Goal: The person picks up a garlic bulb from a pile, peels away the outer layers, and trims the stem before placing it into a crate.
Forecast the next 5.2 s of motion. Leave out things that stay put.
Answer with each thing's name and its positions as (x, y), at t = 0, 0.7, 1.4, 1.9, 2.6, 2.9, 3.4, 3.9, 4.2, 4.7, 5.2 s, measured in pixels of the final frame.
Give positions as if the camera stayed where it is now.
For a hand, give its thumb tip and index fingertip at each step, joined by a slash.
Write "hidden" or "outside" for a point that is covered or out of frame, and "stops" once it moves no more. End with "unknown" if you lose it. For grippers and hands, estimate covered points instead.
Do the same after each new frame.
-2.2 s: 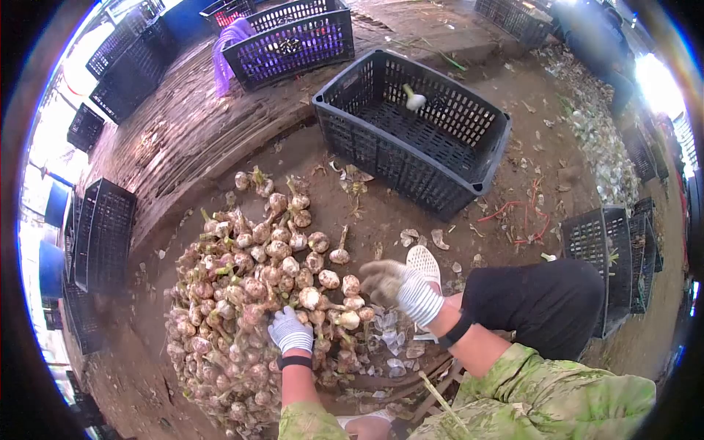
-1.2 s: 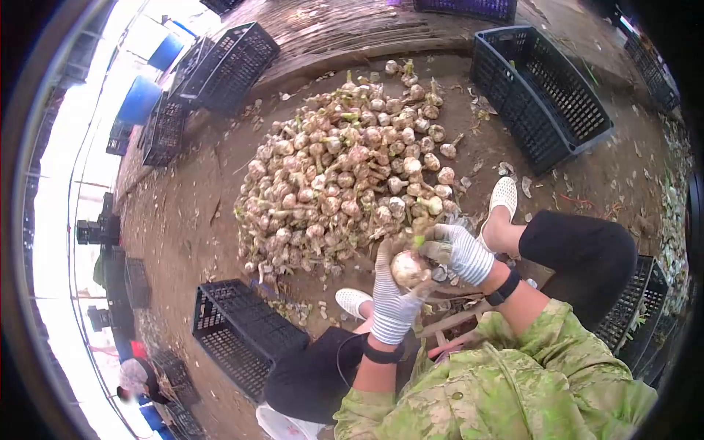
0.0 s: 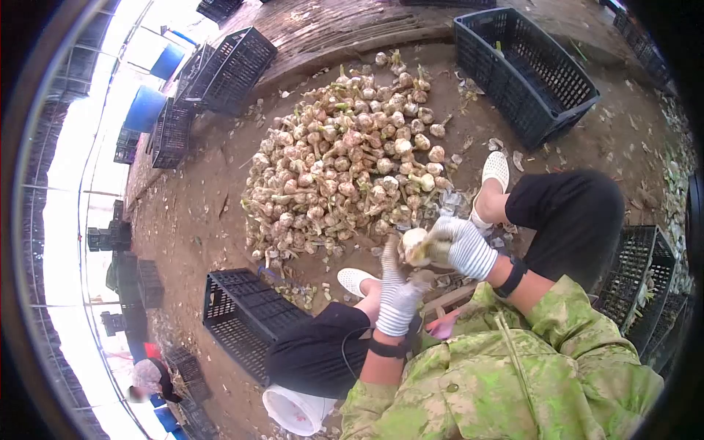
large garlic bulb: (416, 245) (433, 251) (439, 263) (446, 244) (452, 236) (448, 250) (452, 250) (449, 268) (439, 286) (523, 130) (535, 86)
left hand: (416, 264)/(399, 237) (420, 286)/(390, 242) (395, 252)/(398, 249) (402, 235)/(404, 230) (429, 256)/(421, 245) (410, 257)/(410, 250) (390, 282)/(370, 262) (369, 248)/(373, 245) (419, 283)/(409, 272) (403, 250)/(401, 243) (404, 152)/(386, 153)
right hand: (427, 248)/(424, 241) (432, 268)/(416, 244) (439, 276)/(422, 251) (444, 264)/(420, 246) (448, 246)/(431, 227) (449, 240)/(426, 236) (449, 264)/(428, 246) (447, 265)/(425, 266) (442, 292)/(417, 272) (510, 159)/(477, 145) (438, 200)/(427, 196)

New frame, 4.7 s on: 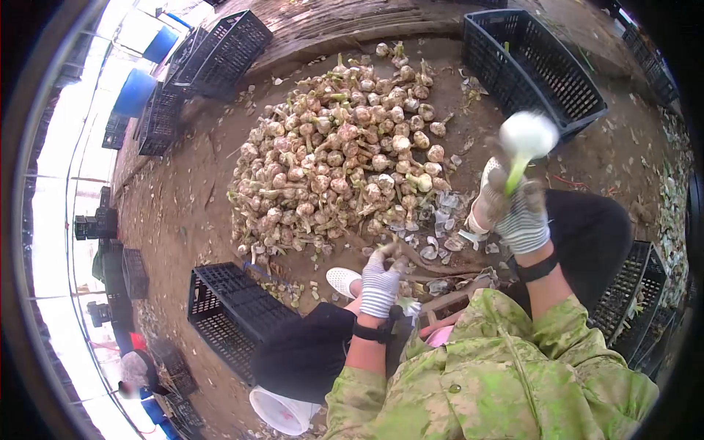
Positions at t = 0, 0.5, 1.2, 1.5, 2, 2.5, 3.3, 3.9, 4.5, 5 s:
large garlic bulb: (528, 136) (544, 92) stops
garlic bulb: hidden (389, 141) (418, 239) (424, 272) (402, 288) (410, 288) (437, 272) (441, 293) (421, 284) (428, 285)
left hand: (399, 258)/(397, 249) (403, 150)/(384, 150) (431, 259)/(410, 228) (442, 280)/(408, 251) (419, 281)/(400, 262) (431, 282)/(401, 256) (425, 281)/(408, 260) (390, 265)/(392, 262) (415, 284)/(406, 272) (405, 287)/(405, 281)
right hand: (531, 178)/(495, 158) (440, 207)/(429, 202) (434, 231)/(427, 230) (427, 248)/(423, 251) (423, 283)/(415, 271) (423, 294)/(418, 287) (434, 281)/(426, 257) (448, 296)/(428, 269) (430, 279)/(417, 259) (458, 250)/(419, 251)

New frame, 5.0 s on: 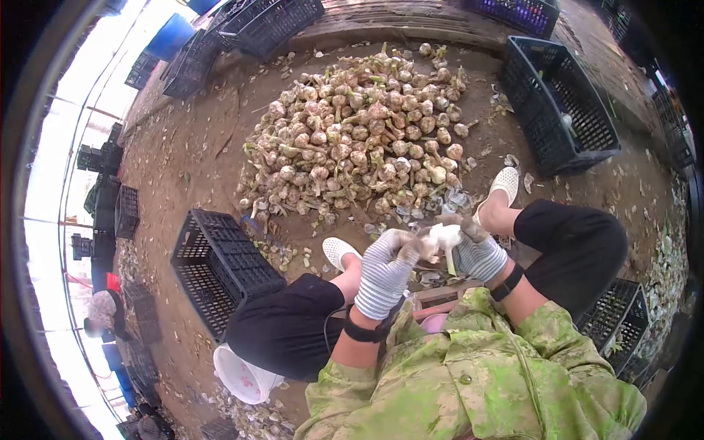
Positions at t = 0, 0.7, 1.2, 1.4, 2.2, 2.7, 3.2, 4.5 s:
garlic bulb: (444, 236) (455, 243) (216, 276) (215, 274) (213, 264) (212, 258) stops
garlic bulb: hidden hidden hidden hidden (429, 214) (439, 238) (426, 250) (453, 241)
left hand: (414, 247)/(415, 242) (405, 240)/(391, 210) (239, 258)/(249, 244) (362, 198)/(352, 194) (431, 236)/(411, 209) (445, 256)/(429, 223) (443, 258)/(427, 235) (441, 258)/(434, 234)
right hand: (472, 219)/(432, 219) (482, 213)/(428, 225) (442, 218)/(421, 217) (436, 219)/(425, 219) (438, 226)/(436, 218) (441, 228)/(437, 226) (441, 242)/(432, 237) (444, 257)/(441, 232)

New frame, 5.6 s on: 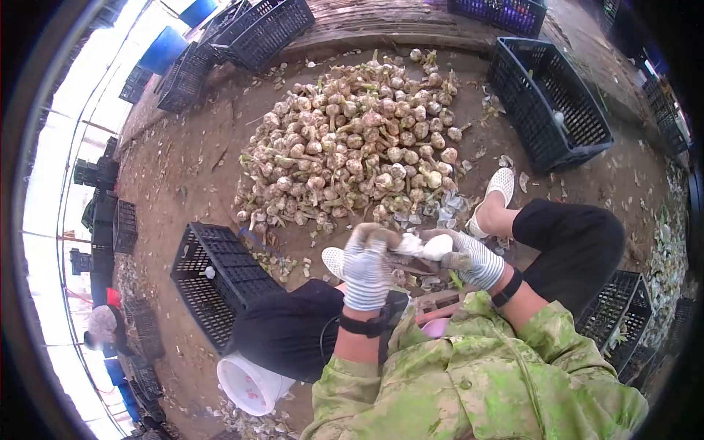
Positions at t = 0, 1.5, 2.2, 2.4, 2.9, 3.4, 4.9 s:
garlic bulb: (438, 246) (440, 258) (213, 278) (213, 268) stops
garlic bulb: hidden hidden hidden (385, 175) (418, 227) (414, 245) (419, 252)
left hand: (383, 229)/(382, 229) (411, 250)/(407, 242) (361, 196)/(340, 187) (395, 187)/(385, 174) (400, 213)/(395, 187) (430, 263)/(405, 225) (438, 259)/(421, 233)
right hand: (440, 260)/(426, 235) (443, 252)/(418, 257) (428, 220)/(419, 222) (435, 219)/(426, 215) (432, 221)/(415, 219) (426, 250)/(418, 233) (435, 248)/(429, 242)

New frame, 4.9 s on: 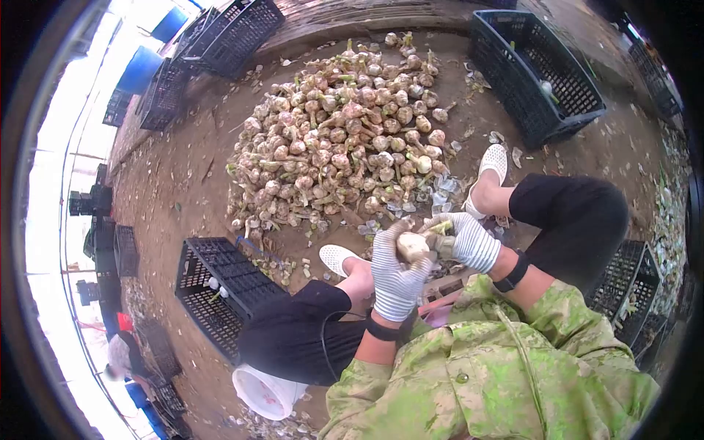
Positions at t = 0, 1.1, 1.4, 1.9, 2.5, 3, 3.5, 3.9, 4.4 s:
garlic bulb: (411, 246) (406, 251) (431, 235) (430, 244) (430, 247) (280, 255) hidden hidden hidden
garlic bulb: hidden hidden hidden hidden hidden hidden (372, 202) (392, 219) (425, 242)
left hand: (431, 253)/(411, 227) (417, 273)/(402, 226) (417, 254)/(409, 233) (406, 231)/(404, 231) (346, 230)/(345, 224) (274, 259)/(276, 243) (380, 203)/(364, 194) (395, 222)/(385, 213) (441, 255)/(414, 224)
right hand: (428, 241)/(421, 234) (434, 273)/(417, 244) (434, 253)/(426, 229) (445, 255)/(429, 231) (445, 258)/(413, 238) (417, 229)/(403, 227) (426, 222)/(418, 217) (416, 224)/(414, 211) (433, 222)/(426, 226)

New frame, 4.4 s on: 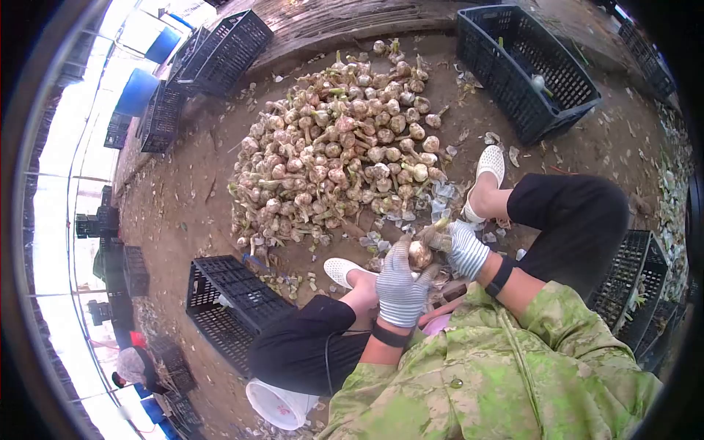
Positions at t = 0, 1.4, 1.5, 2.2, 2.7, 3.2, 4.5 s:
garlic bulb: (419, 254) (408, 264) (411, 259) (360, 266) (418, 244) (430, 245) (430, 245)
left hand: (437, 266)/(407, 238) (389, 263)/(410, 246) (389, 263)/(409, 240) (317, 259)/(351, 243) (408, 258)/(401, 249) (415, 252)/(412, 248) (420, 259)/(415, 253)
right hand: (426, 235)/(420, 238) (418, 265)/(414, 257) (421, 260)/(417, 252) (441, 275)/(429, 259) (418, 256)/(415, 237) (433, 256)/(424, 237) (435, 257)/(426, 229)

